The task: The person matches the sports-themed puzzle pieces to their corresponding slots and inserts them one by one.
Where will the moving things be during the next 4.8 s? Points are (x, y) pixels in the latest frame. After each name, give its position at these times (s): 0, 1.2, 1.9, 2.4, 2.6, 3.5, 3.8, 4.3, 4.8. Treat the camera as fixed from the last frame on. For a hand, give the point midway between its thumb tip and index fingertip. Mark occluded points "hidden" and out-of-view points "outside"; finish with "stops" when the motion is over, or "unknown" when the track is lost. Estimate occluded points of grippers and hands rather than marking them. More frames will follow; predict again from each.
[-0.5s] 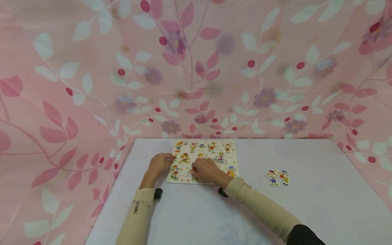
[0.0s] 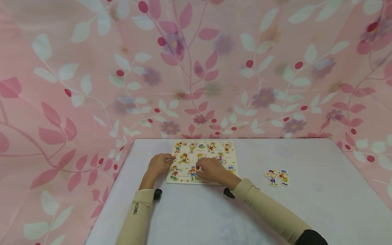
puzzle piece of child in purple cap and pants: (271, 177) (271, 177) (272, 178) (272, 179) (272, 178) (265, 175) (255, 174) (240, 172) (225, 171)
right hand: (196, 173) (235, 172) (258, 174) (268, 177) (271, 178) (267, 176) (258, 174) (241, 172) (224, 173)

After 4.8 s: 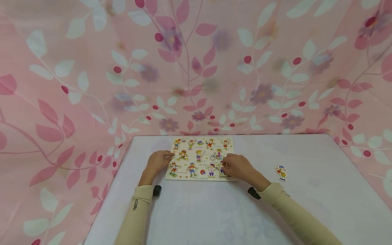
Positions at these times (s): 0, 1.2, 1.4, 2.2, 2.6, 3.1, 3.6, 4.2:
puzzle piece of child in purple cap and pants: (223, 167) (212, 170) stops
right hand: (222, 170) (212, 170) (217, 169) (243, 166) (255, 169) (267, 171) (275, 174) (280, 175)

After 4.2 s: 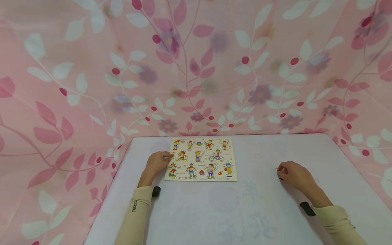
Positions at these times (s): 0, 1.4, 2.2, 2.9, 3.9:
puzzle piece of child in yellow with blue cap: (281, 173) (267, 173) (243, 171) (231, 170) (229, 170)
right hand: (279, 175) (267, 174) (242, 172) (230, 172) (228, 171)

